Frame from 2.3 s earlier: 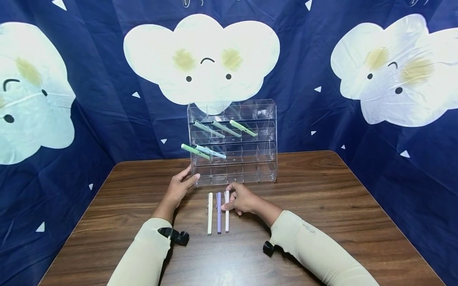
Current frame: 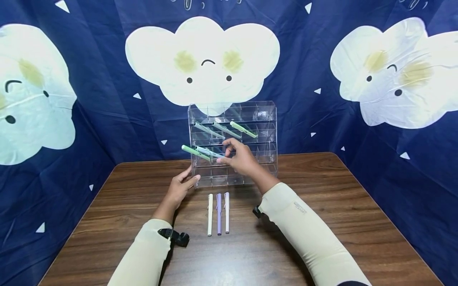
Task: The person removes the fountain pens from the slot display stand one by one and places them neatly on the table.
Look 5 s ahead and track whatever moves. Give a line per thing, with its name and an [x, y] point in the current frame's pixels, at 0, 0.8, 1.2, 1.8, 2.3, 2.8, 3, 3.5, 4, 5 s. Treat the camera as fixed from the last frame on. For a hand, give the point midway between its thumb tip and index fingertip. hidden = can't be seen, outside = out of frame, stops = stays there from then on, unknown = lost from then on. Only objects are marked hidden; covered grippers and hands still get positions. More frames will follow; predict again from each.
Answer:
light blue fountain pen: [210, 153] [210, 153] [210, 153] [211, 153] [212, 153] [212, 148] [212, 146] [212, 141] [215, 142] [231, 178]
right hand: [213, 153] [204, 153] [201, 153] [201, 151] [202, 152] [203, 148] [202, 147] [201, 139] [205, 138] [216, 160]

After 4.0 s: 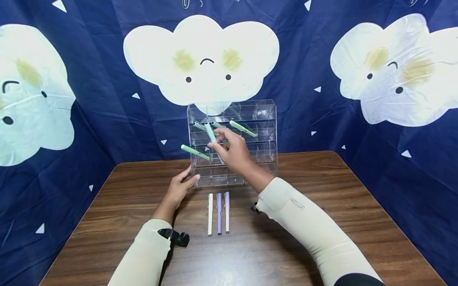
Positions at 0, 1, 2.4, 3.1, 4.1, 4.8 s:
light blue fountain pen: [214, 141] [231, 178] [233, 206] [232, 211] [233, 212] [235, 218]
right hand: [205, 138] [216, 159] [225, 193] [225, 199] [224, 200] [226, 197]

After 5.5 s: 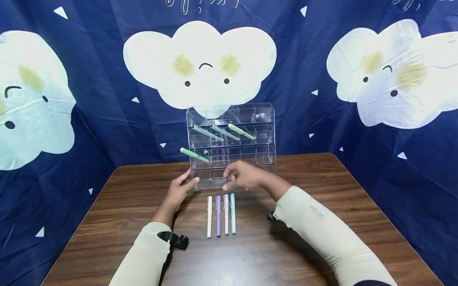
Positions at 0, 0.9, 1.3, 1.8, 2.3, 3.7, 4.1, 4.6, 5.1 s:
green fountain pen: [195, 156] [195, 156] [195, 155] [194, 155] [196, 155] [202, 138] [207, 143] [217, 158] [228, 174]
right hand: [218, 186] [191, 153] [184, 155] [183, 155] [184, 156] [191, 133] [197, 136] [210, 143] [217, 159]

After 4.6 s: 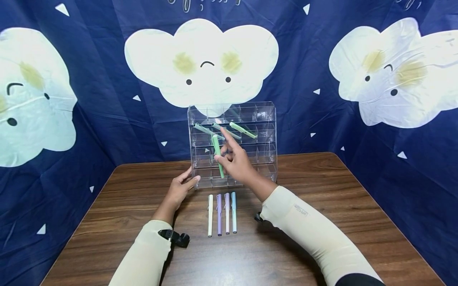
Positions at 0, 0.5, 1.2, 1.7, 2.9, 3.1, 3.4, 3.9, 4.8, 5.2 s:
green fountain pen: [218, 156] [229, 173] [238, 194] [240, 204] [242, 208] [241, 209] stops
right hand: [211, 142] [218, 158] [228, 183] [229, 192] [231, 196] stops

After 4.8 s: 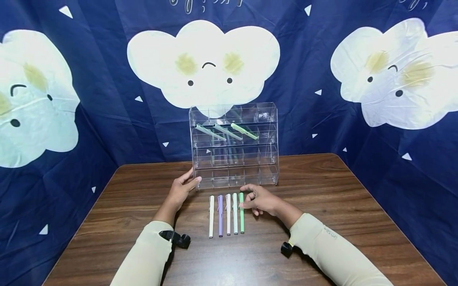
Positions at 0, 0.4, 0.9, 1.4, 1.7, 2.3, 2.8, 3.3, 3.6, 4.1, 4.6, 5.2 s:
pale lime fountain pen: [245, 131] [245, 131] [245, 131] [245, 131] [245, 131] [245, 131] [245, 131] [244, 131] [244, 131] [246, 130] [245, 123] [247, 117]
right hand: [233, 199] [234, 199] [236, 195] [233, 183] [232, 165] [238, 139] [239, 129] [236, 130] [235, 131] [236, 129] [235, 122] [236, 113]

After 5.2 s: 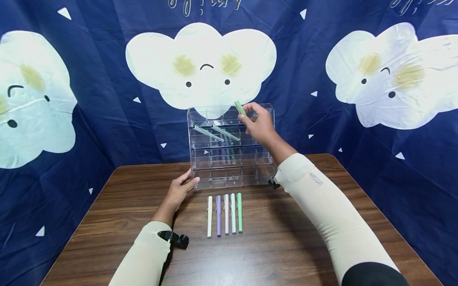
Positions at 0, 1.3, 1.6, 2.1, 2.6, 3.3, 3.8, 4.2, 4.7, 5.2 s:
pale lime fountain pen: [245, 118] [246, 152] [247, 161] [250, 172] [250, 184] [250, 203] [250, 208] stops
right hand: [234, 113] [239, 151] [239, 159] [242, 159] [240, 172] [240, 192] [241, 197] [239, 198] [238, 199] [237, 201]

